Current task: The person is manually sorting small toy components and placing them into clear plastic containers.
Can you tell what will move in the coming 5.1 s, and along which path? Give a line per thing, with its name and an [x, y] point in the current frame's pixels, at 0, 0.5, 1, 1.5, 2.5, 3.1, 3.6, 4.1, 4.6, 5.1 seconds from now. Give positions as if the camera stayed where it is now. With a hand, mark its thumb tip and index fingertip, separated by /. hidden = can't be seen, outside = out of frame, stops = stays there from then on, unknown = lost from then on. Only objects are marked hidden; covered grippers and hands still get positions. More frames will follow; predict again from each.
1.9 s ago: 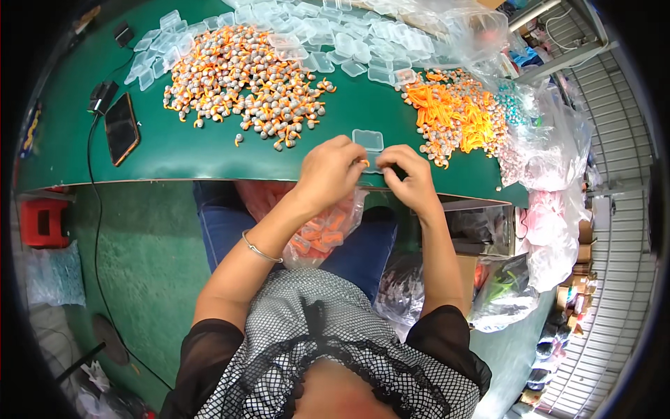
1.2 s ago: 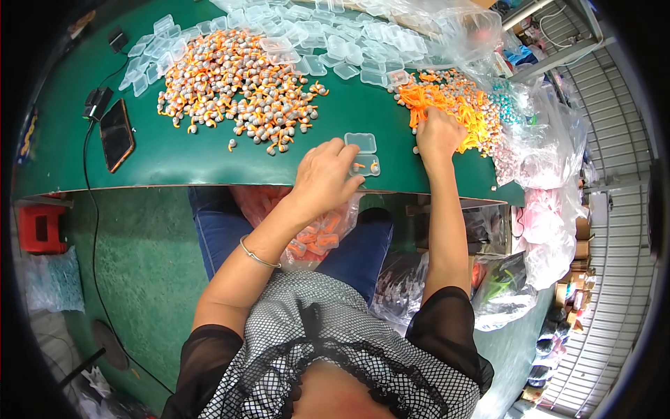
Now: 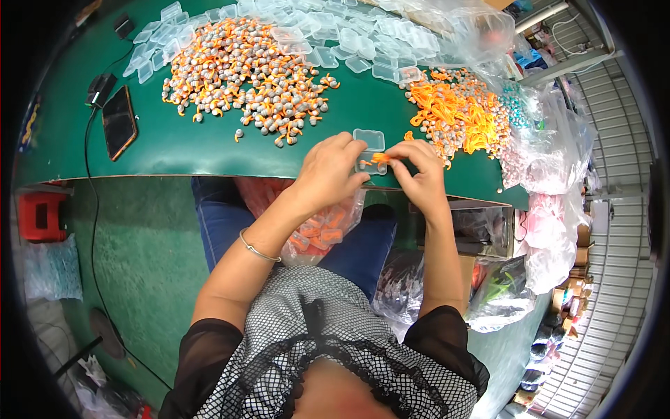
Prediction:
clear plastic hinged case: hidden [386, 67] [386, 67] [386, 67] [386, 67] [386, 67] [370, 134] [368, 138] stops
coiled orange cord: [409, 137] [409, 137] [409, 137] [412, 139] [416, 143] [410, 143] [387, 150] [385, 158] [388, 165] [369, 153]
left hand: [364, 176]/[364, 146] [365, 176]/[364, 147] [364, 172]/[367, 147] [368, 168]/[359, 162] [317, 128]/[319, 126] [349, 136]/[352, 131] [358, 145]/[358, 141] [357, 154]/[355, 147] [358, 164]/[359, 141] [359, 165]/[359, 136]
right hand: [393, 160]/[392, 154] [389, 140]/[386, 127] [381, 177]/[381, 158] [374, 140]/[366, 143] [414, 148]/[418, 138] [421, 151]/[422, 145] [407, 150]/[408, 146] [371, 155]/[372, 150] [405, 164]/[399, 152] [384, 159]/[383, 150]

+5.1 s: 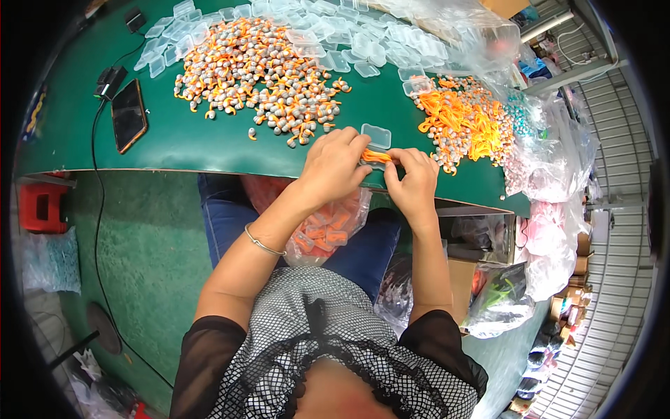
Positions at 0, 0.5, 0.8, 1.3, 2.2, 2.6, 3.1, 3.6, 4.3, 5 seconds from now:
clear plastic hinged case: [375, 148] [375, 148] [375, 157] [372, 165] hidden hidden hidden hidden hidden hidden
clear plastic hinged case: [416, 82] [416, 82] [416, 82] [416, 82] [416, 82] [384, 140] [385, 138] [385, 136] [387, 138] [377, 147]
coiled orange cord: hidden hidden hidden hidden hidden hidden hidden hidden [426, 125] [379, 154]
left hand: [366, 168]/[367, 140] [365, 169]/[367, 139] [368, 169]/[369, 139] [372, 164]/[359, 163] [328, 132]/[330, 129] [366, 144]/[369, 139] [376, 147]/[376, 143] [378, 153]/[378, 141] [381, 157]/[384, 136] [373, 169]/[371, 144]
right hand: [390, 163]/[389, 154] [386, 139]/[389, 127] [382, 164]/[386, 147] [375, 154]/[373, 146] [405, 115]/[408, 111] [409, 103]/[409, 101] [405, 97]/[404, 93] [391, 151]/[393, 146] [433, 111]/[437, 106] [391, 153]/[392, 145]

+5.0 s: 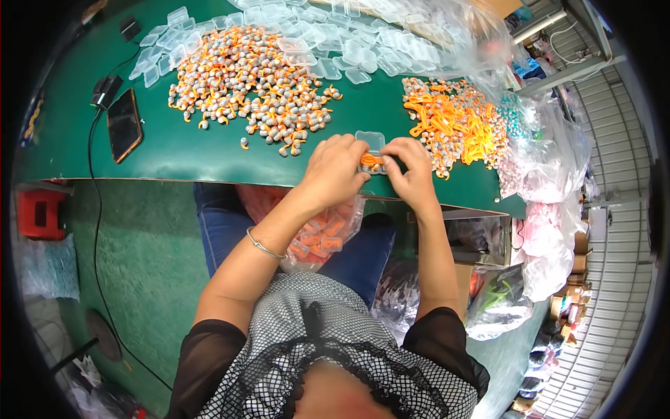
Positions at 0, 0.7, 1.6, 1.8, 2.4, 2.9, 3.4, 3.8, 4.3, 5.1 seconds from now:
clear plastic hinged case: [371, 153] [373, 166] [370, 159] [369, 159] [354, 167] [356, 199] hidden hidden hidden hidden
clear plastic hinged case: hidden hidden hidden hidden hidden hidden [362, 128] [364, 147] stops
coiled orange cord: [372, 160] [373, 164] [367, 156] [367, 157] [353, 167] hidden hidden hidden hidden hidden
left hand: [366, 175]/[364, 151] [366, 177]/[366, 145] [359, 170]/[354, 152] [359, 167]/[353, 148] [353, 172]/[348, 161] [352, 209]/[345, 196] [299, 154]/[298, 149] [301, 152]/[307, 146] [354, 156]/[356, 150] [359, 169]/[359, 151]
right hand: [384, 159]/[385, 151] [387, 171]/[389, 159] [371, 172]/[378, 147] [370, 173]/[377, 149] [360, 173]/[360, 155] [365, 88]/[367, 77] [368, 150]/[369, 145] [415, 129]/[417, 125] [379, 153]/[380, 148] [428, 121]/[431, 118]

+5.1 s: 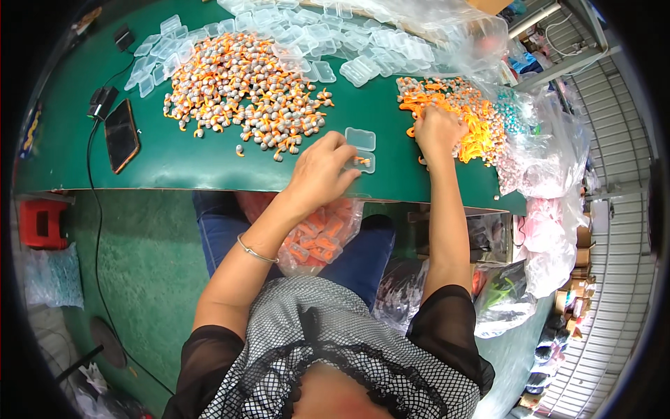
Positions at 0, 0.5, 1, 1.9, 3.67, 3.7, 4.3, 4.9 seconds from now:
clear plastic hinged case: [360, 151] [362, 152] [361, 152] [365, 154] [367, 157] [367, 157] [370, 161] [365, 212]
coiled orange cord: hidden hidden [396, 131] [365, 158] [364, 161] [364, 161] hidden hidden
left hand: [355, 172]/[353, 154] [356, 174]/[354, 156] [354, 175]/[353, 152] [358, 174]/[356, 138] [361, 177]/[356, 145] [361, 177]/[355, 147] [364, 168]/[357, 154] [362, 219]/[352, 210]
right hand: [423, 120]/[426, 118] [423, 119]/[426, 118] [404, 140]/[407, 135] [375, 145]/[377, 132] [375, 164]/[374, 158] [375, 164]/[374, 158] [370, 169]/[373, 150] [340, 84]/[341, 78]

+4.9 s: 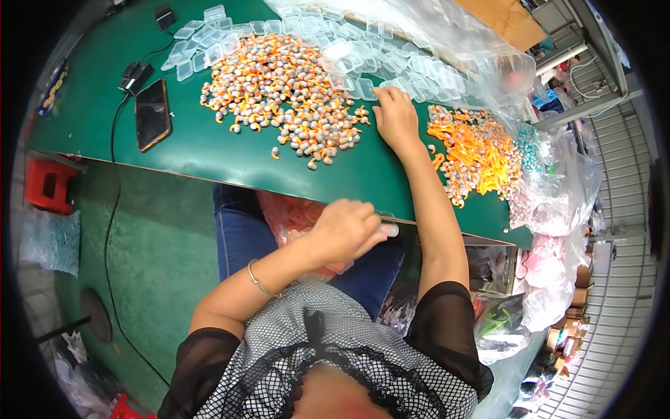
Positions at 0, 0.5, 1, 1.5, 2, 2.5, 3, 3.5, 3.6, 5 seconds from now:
clear plastic hinged case: hidden [392, 154] [391, 175] [392, 174] [392, 176] [389, 176] [392, 182] [389, 189] [385, 187] hidden
coiled orange cord: [438, 160] [438, 160] [438, 160] [438, 160] [435, 163] [389, 184] [393, 186] hidden hidden hidden
left hand: [381, 236]/[373, 226] [332, 168]/[332, 161] [331, 162]/[336, 158] [381, 184]/[386, 182] [387, 194]/[389, 172] [384, 199]/[386, 172] [386, 197]/[389, 164] [388, 193]/[374, 187] [385, 191]/[371, 188] [354, 157]/[357, 155]
right hand: [375, 103]/[376, 97] [392, 169]/[398, 163] [431, 145]/[432, 141] [401, 189]/[400, 186] [439, 161]/[437, 155] [396, 188]/[399, 183] [404, 174]/[406, 162] [385, 197]/[386, 185] [384, 189]/[382, 178] [417, 161]/[416, 155]

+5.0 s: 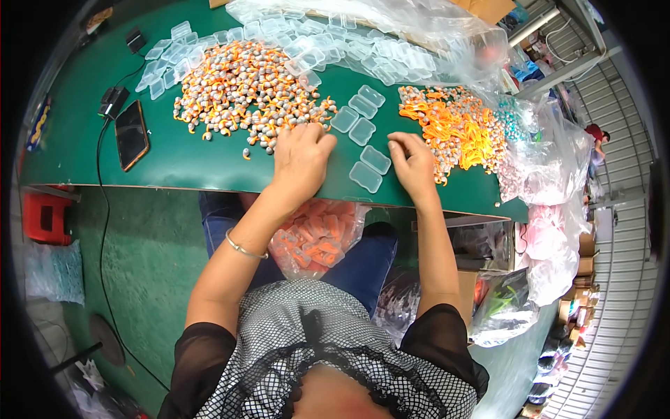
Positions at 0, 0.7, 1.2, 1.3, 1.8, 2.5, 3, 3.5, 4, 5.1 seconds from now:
clear plastic hinged case: [370, 169] [370, 169] [371, 168] [373, 168] [375, 166] [374, 165] [375, 166] [381, 180] [360, 214] [343, 211]
clear plastic hinged case: [354, 125] [354, 125] [354, 125] [354, 125] [354, 125] [354, 125] [354, 125] [354, 125] [356, 128] [358, 140]
left hand: [326, 147]/[329, 145] [337, 165]/[339, 160] [355, 174]/[359, 171] [360, 174]/[362, 173] [366, 183]/[368, 172] [366, 188]/[368, 158] [365, 189]/[368, 159] [376, 184]/[368, 174] [356, 224]/[348, 211] [336, 217]/[336, 198]
right hand: [393, 143]/[392, 138] [412, 163]/[411, 159] [401, 169]/[403, 160] [385, 178]/[391, 171] [398, 147]/[401, 143] [383, 175]/[383, 166] [386, 159]/[386, 148] [380, 187]/[381, 172] [369, 149]/[368, 141] [344, 223]/[346, 197]

